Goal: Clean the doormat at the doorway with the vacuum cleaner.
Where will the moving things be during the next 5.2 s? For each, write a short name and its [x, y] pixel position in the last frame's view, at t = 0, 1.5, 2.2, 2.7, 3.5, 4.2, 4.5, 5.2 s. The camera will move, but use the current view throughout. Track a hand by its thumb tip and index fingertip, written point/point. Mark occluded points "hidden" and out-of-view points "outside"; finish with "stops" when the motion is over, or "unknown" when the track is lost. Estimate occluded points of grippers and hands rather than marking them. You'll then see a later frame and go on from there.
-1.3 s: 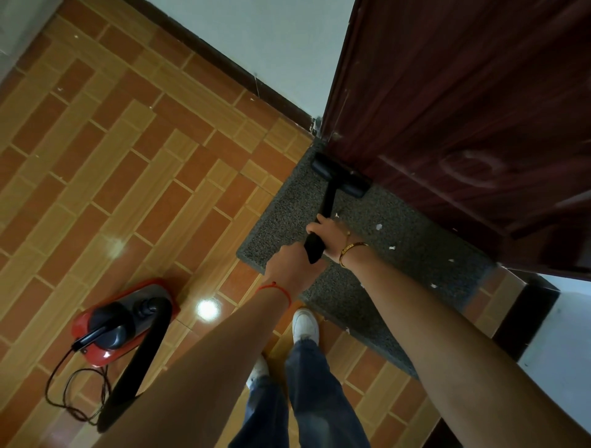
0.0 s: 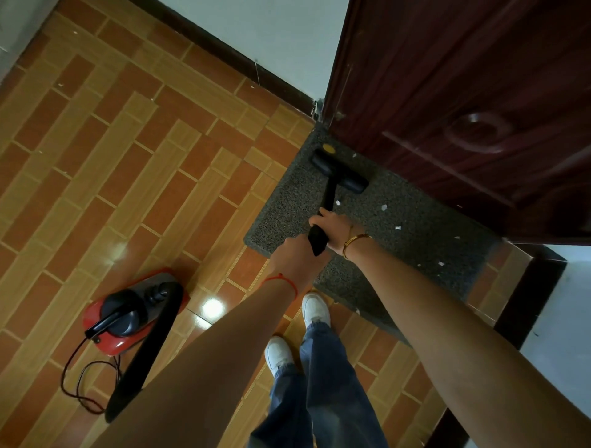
black vacuum wand with floor nozzle: [329, 198] [306, 221] [274, 296] [280, 286] [336, 186] [326, 207] [302, 255] [271, 315]
left hand: [319, 252]/[312, 261] [294, 283]/[289, 293] [260, 370]/[255, 380] [267, 359]/[259, 367] [336, 245]/[330, 254] [315, 267]/[310, 278] [289, 320]/[284, 334] [258, 386]/[249, 399]
right hand: [325, 230]/[320, 226] [302, 255]/[294, 252] [271, 327]/[263, 321] [279, 316]/[268, 311] [337, 223]/[326, 219] [317, 252]/[305, 244] [290, 293]/[286, 294] [263, 353]/[256, 351]

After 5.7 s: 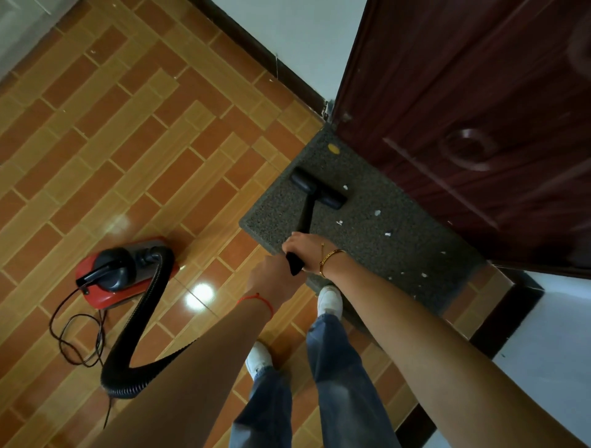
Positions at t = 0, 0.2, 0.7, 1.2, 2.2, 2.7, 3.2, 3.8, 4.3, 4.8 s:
black vacuum wand with floor nozzle: [307, 214] [325, 189] [349, 157] [325, 190] [244, 280] [291, 237] [353, 187] [349, 192] [308, 244] [270, 295]
left hand: [295, 271]/[289, 281] [317, 243]/[310, 251] [345, 207]/[336, 213] [312, 241]/[305, 249] [217, 335]/[207, 341] [273, 296]/[262, 295] [320, 235]/[320, 231] [309, 244]/[308, 241] [266, 296]/[259, 290] [221, 355]/[215, 351]
right hand: [296, 253]/[288, 251] [315, 228]/[307, 227] [341, 196]/[333, 195] [314, 229]/[305, 227] [231, 310]/[223, 308] [280, 268]/[272, 268] [335, 218]/[332, 215] [324, 231]/[326, 220] [283, 275]/[283, 268] [244, 324]/[245, 322]

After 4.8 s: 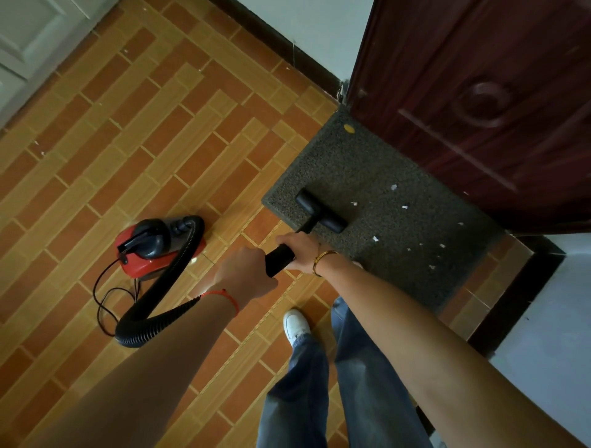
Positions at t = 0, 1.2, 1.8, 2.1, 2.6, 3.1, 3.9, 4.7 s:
black vacuum wand with floor nozzle: [307, 227] [385, 129] [382, 133] [361, 164] [318, 220] [318, 218] [378, 144] [395, 124]
left hand: [266, 277]/[261, 273] [358, 172]/[356, 172] [352, 181]/[351, 180] [329, 211]/[326, 208] [281, 268]/[276, 265] [279, 263]/[276, 257] [346, 185]/[345, 183] [368, 165]/[363, 159]
right hand: [283, 256]/[284, 254] [367, 168]/[365, 162] [361, 175]/[357, 169] [341, 198]/[338, 194] [298, 249]/[296, 246] [298, 245]/[296, 242] [358, 179]/[357, 175] [376, 160]/[374, 156]

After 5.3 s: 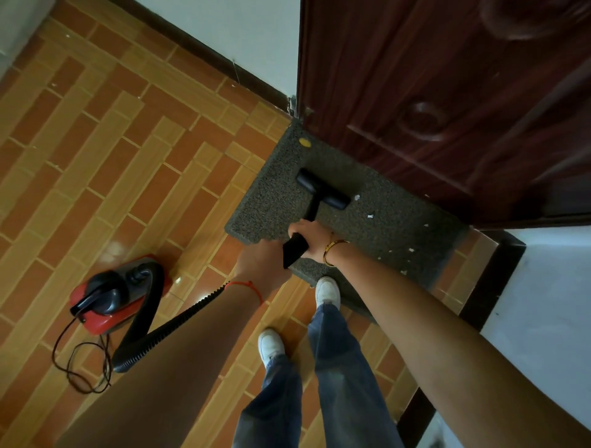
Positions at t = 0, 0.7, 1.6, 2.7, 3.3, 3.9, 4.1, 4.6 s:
black vacuum wand with floor nozzle: [311, 211] [298, 259] [360, 202] [319, 280] [308, 304] [342, 254] [355, 237] [372, 212]
left hand: [281, 264]/[278, 261] [266, 317]/[263, 305] [341, 253]/[337, 243] [292, 345]/[287, 334] [277, 368]/[274, 359] [317, 309]/[313, 303] [331, 292]/[327, 286] [351, 263]/[347, 254]
right hand: [297, 246]/[296, 241] [282, 291]/[282, 290] [350, 235]/[349, 231] [303, 314]/[301, 311] [292, 334]/[291, 332] [329, 282]/[328, 281] [342, 268]/[340, 266] [359, 245]/[359, 240]

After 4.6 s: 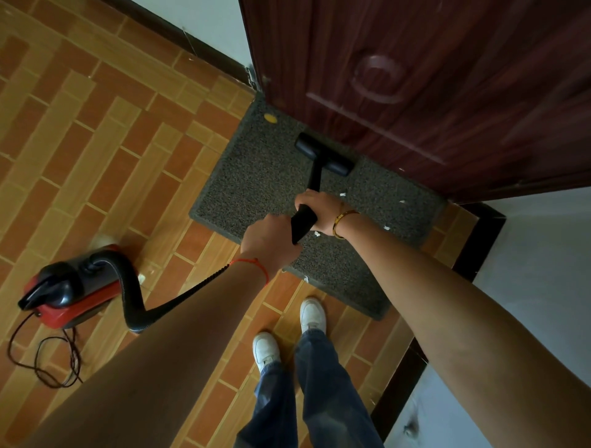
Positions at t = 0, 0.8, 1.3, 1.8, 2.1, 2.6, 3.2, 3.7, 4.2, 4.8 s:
black vacuum wand with floor nozzle: [314, 180] [299, 222] [272, 291] [256, 335] [263, 326] [268, 307] [280, 292] [308, 245] [344, 198] [339, 219]
left hand: [290, 238]/[288, 228] [271, 285]/[270, 277] [240, 359]/[238, 346] [218, 407]/[217, 395] [227, 396]/[225, 384] [223, 382]/[222, 373] [247, 362]/[244, 351] [279, 309]/[275, 301] [321, 257]/[317, 248] [313, 281]/[312, 279]
right hand: [306, 218]/[304, 213] [290, 258]/[287, 253] [263, 321]/[261, 317] [247, 362]/[244, 360] [253, 354]/[251, 354] [249, 342]/[247, 341] [270, 322]/[264, 321] [299, 276]/[294, 276] [337, 232]/[331, 233] [329, 253]/[324, 254]

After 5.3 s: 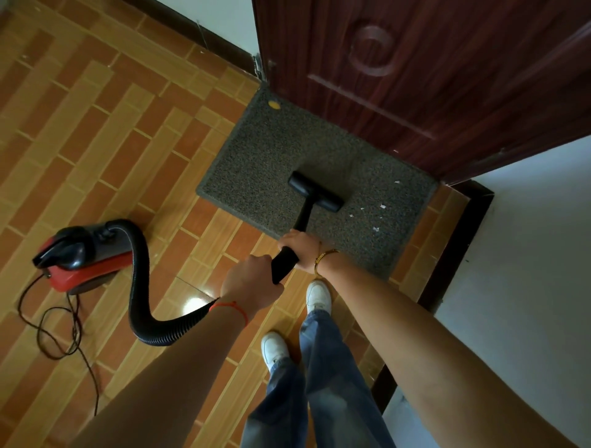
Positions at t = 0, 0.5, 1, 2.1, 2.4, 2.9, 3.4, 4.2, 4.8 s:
black vacuum wand with floor nozzle: [303, 217] [274, 266] [287, 248] [353, 152] [346, 168] [318, 223] [291, 276] [309, 237] [314, 228]
left hand: [274, 278]/[270, 272] [239, 332]/[236, 327] [257, 309]/[253, 304] [331, 201]/[328, 196] [323, 220]/[319, 216] [290, 284]/[285, 278] [258, 345]/[254, 338] [280, 299]/[276, 294] [289, 287]/[284, 283]
right hand: [290, 254]/[285, 254] [261, 298]/[257, 297] [278, 280]/[274, 280] [345, 186]/[337, 184] [337, 202]/[329, 199] [305, 257]/[297, 252] [279, 308]/[271, 303] [300, 269]/[292, 267] [305, 260]/[300, 261]

